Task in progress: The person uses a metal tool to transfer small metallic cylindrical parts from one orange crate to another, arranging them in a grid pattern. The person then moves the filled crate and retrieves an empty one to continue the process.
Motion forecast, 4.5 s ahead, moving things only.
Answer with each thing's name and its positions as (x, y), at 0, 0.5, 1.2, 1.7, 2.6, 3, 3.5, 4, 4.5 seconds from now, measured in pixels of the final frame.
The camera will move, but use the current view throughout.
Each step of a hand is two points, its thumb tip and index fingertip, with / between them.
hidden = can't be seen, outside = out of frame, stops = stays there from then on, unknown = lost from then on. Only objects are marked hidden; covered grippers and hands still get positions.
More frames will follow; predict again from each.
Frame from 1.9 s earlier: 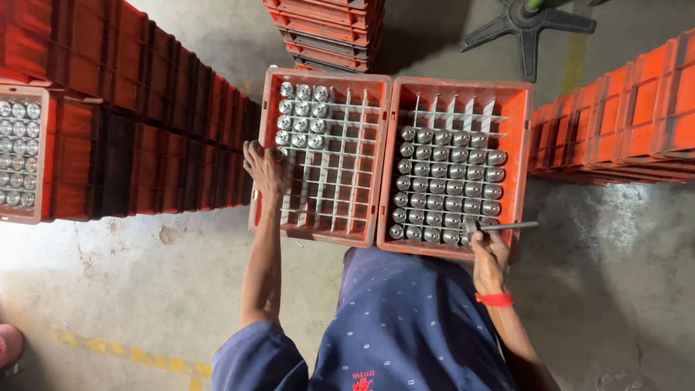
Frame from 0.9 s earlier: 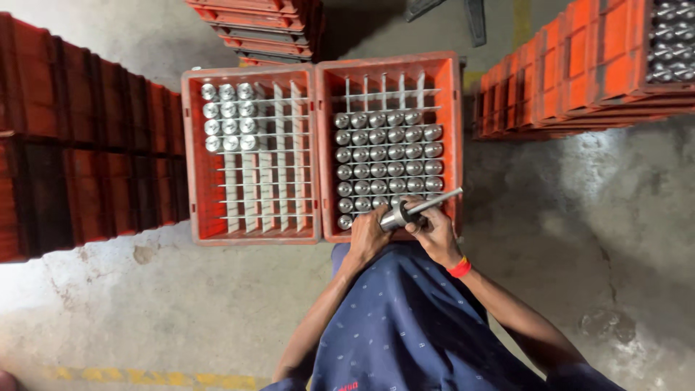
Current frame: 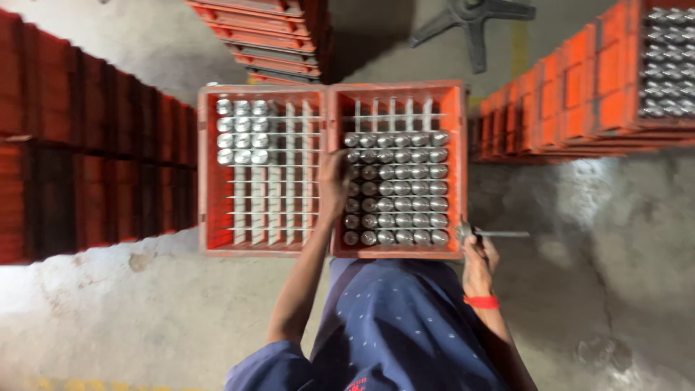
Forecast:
metal pin gauge tool with long handle: (482, 234) (444, 227) (412, 222) (438, 222) (463, 227) (436, 224) (418, 217) (417, 226) (487, 208)
shiny steel cylinder: (260, 156) (260, 156) (380, 241) (409, 240) (347, 125) stops
shiny steel cylinder: (242, 156) (242, 156) (242, 156) (242, 156) (242, 156) (240, 157) (275, 182) (387, 243) (351, 148)
left hand: (349, 166)/(344, 150) (267, 157)/(245, 148) (390, 249)/(381, 240) (414, 254)/(415, 237) (288, 155)/(285, 134) (247, 158)/(229, 141) (294, 179)/(287, 183) (395, 256)/(394, 241) (359, 163)/(344, 134)
right hand: (469, 238)/(471, 227) (429, 236)/(432, 223) (399, 240)/(400, 223) (427, 242)/(426, 225) (450, 234)/(452, 231) (424, 233)/(427, 219) (404, 230)/(404, 218) (405, 248)/(401, 229) (472, 216)/(473, 204)

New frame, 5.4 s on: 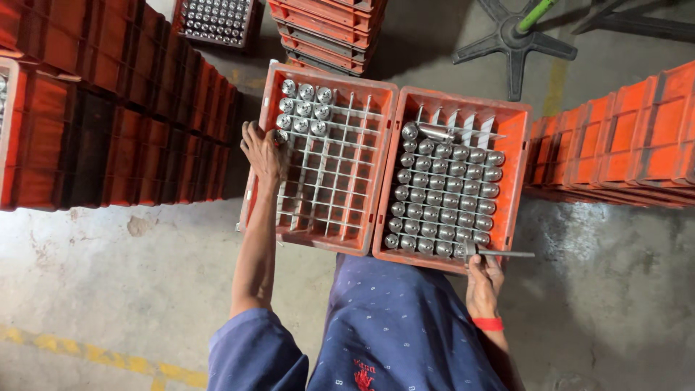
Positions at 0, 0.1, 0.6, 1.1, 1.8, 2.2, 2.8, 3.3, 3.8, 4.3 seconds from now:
metal pin gauge tool with long handle: (489, 252) (489, 251) (459, 226) (468, 242) (523, 226) (511, 238) (498, 235) (491, 235) (468, 226) (454, 232)
shiny steel cylinder: (280, 137) (280, 140) (404, 231) (428, 256) (413, 112) stops
shiny steel cylinder: (318, 127) (318, 127) (318, 127) (318, 127) (318, 127) (318, 127) (318, 127) (319, 126) (360, 173) (420, 245)
left hand: (290, 138)/(273, 122) (286, 142)/(268, 127) (411, 241)/(408, 224) (432, 274)/(433, 261) (423, 113)/(424, 89) (406, 136)/(417, 119) (445, 129)/(445, 114) (329, 127)/(314, 110) (387, 175)/(380, 188) (431, 257)/(426, 239)
right hand: (474, 259)/(477, 246) (472, 259)/(478, 243) (441, 243)/(443, 225) (456, 265)/(450, 244) (506, 230)/(510, 219) (495, 240)/(494, 229) (481, 242)/(482, 230) (471, 242)/(476, 232) (450, 238)/(451, 224) (441, 251)/(441, 232)

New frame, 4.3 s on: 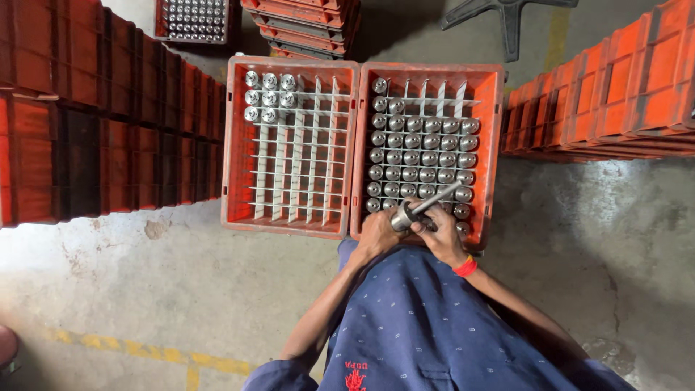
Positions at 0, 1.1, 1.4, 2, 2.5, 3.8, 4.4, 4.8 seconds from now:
metal pin gauge tool with long handle: (424, 204) (465, 194) (442, 202) (435, 190) (454, 203) (423, 232) (426, 203) (446, 225)
shiny steel cylinder: (401, 220) (399, 87) stops
shiny steel cylinder: (268, 114) (269, 112) (265, 119) (392, 210) (420, 222) (416, 106) stops
shiny steel cylinder: (251, 113) (251, 113) (251, 113) (251, 113) (251, 113) (244, 116) (384, 216) (409, 235)
left hand: (409, 231)/(404, 214) (283, 119)/(262, 100) (278, 108)/(255, 103) (400, 217)/(394, 204) (430, 238)/(426, 223) (250, 122)/(232, 110) (386, 224)/(383, 208) (409, 245)/(413, 224)
right hand: (411, 224)/(412, 205) (473, 202)/(458, 187) (453, 208)/(450, 194) (422, 210)/(421, 194) (442, 220)/(441, 206) (440, 245)/(413, 216) (403, 226)/(406, 193) (425, 247)/(426, 213)

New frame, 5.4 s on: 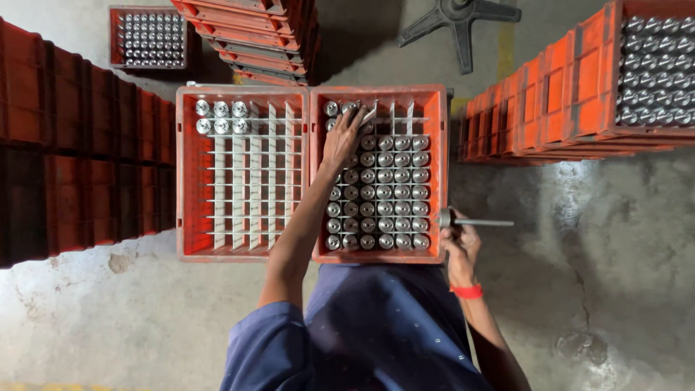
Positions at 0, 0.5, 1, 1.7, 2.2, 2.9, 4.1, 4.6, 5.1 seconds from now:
metal pin gauge tool with long handle: (466, 222) (437, 233) (419, 240) (391, 230) (464, 210) (444, 230) (381, 224) (412, 236) (477, 211)
shiny steel cylinder: (240, 126) (240, 126) (229, 135) (364, 248) (377, 196) (385, 124) stops
shiny steel cylinder: (239, 109) (239, 109) (239, 109) (239, 109) (239, 109) (239, 109) (353, 243) (382, 249) (383, 115)
left hand: (369, 124)/(366, 97) (265, 141)/(248, 119) (236, 142)/(217, 128) (369, 258)/(367, 244) (388, 209)/(374, 182) (261, 125)/(248, 99) (357, 249)/(350, 235) (389, 261)/(386, 242) (386, 124)/(382, 98)
right hand: (443, 237)/(451, 210) (417, 243)/(426, 229) (400, 255)/(408, 236) (376, 255)/(379, 230) (439, 228)/(448, 207) (424, 249)/(429, 230) (366, 247)/(369, 226) (396, 258)/(399, 235) (456, 218)/(462, 208)

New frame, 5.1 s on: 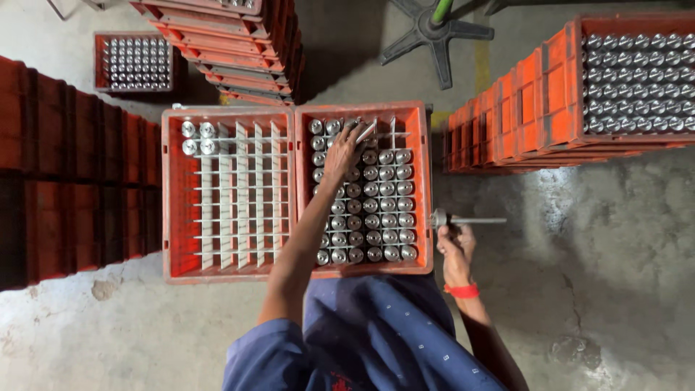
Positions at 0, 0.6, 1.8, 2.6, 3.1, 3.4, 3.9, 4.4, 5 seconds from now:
metal pin gauge tool with long handle: (460, 220) (413, 238) (375, 251) (442, 239) (422, 242) (417, 252) (377, 232) (399, 246) (451, 243)
shiny steel cylinder: (207, 147) (206, 145) (354, 266) (371, 143) (386, 139) stops
shiny steel cylinder: (190, 147) (190, 147) (190, 147) (190, 147) (189, 145) (182, 150) (338, 250) (371, 265) (381, 130)
left hand: (368, 139)/(364, 115) (219, 146)/(184, 126) (361, 279)/(357, 257) (367, 156)/(379, 138) (191, 150)/(163, 130) (187, 148)/(162, 135) (341, 258)/(336, 246) (377, 279)/(372, 254) (384, 138)/(382, 114)
right hand: (441, 228)/(446, 218) (397, 249)/(402, 239) (365, 272)/(364, 251) (424, 250)/(430, 239) (404, 252)/(409, 242) (400, 263)/(407, 249) (362, 255)/(366, 235) (388, 272)/(387, 247) (435, 251)/(437, 244)

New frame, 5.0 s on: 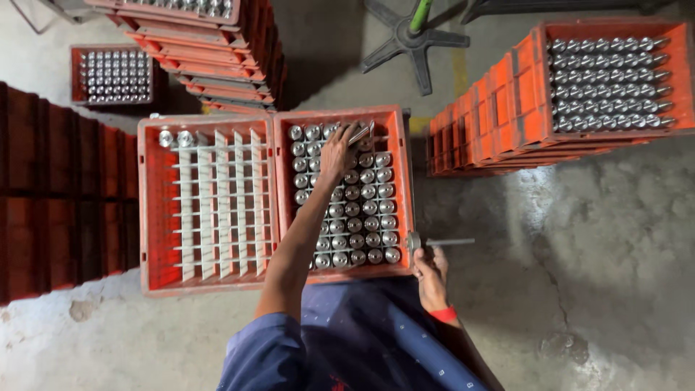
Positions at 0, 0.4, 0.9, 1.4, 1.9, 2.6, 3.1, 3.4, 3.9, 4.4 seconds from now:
metal pin gauge tool with long handle: (432, 242) (425, 244) (398, 254) (368, 233) (373, 249) (457, 244) (429, 252) (411, 268) (371, 246) (368, 260)
shiny steel cylinder: (185, 138) (185, 138) (184, 138) (296, 227) (347, 267) (375, 147) (381, 142) stops
shiny steel cylinder: (166, 139) (166, 139) (166, 139) (166, 139) (166, 139) (166, 139) (166, 139) (164, 137) (257, 217) (345, 277)
left hand: (362, 141)/(359, 117) (278, 150)/(267, 143) (190, 138)/(168, 123) (310, 230)/(306, 222) (355, 277)/(348, 256) (380, 155)/(387, 131) (179, 148)/(162, 125) (165, 120)/(143, 111) (274, 215)/(268, 224) (346, 285)/(345, 267)
right hand: (417, 251)/(419, 245) (408, 254)/(410, 246) (382, 263)/(385, 259) (353, 251)/(358, 234) (360, 272)/(361, 249) (440, 248)/(446, 241) (412, 259)/(418, 250) (396, 274)/(401, 267) (353, 261)/(357, 246) (356, 285)/(356, 261)

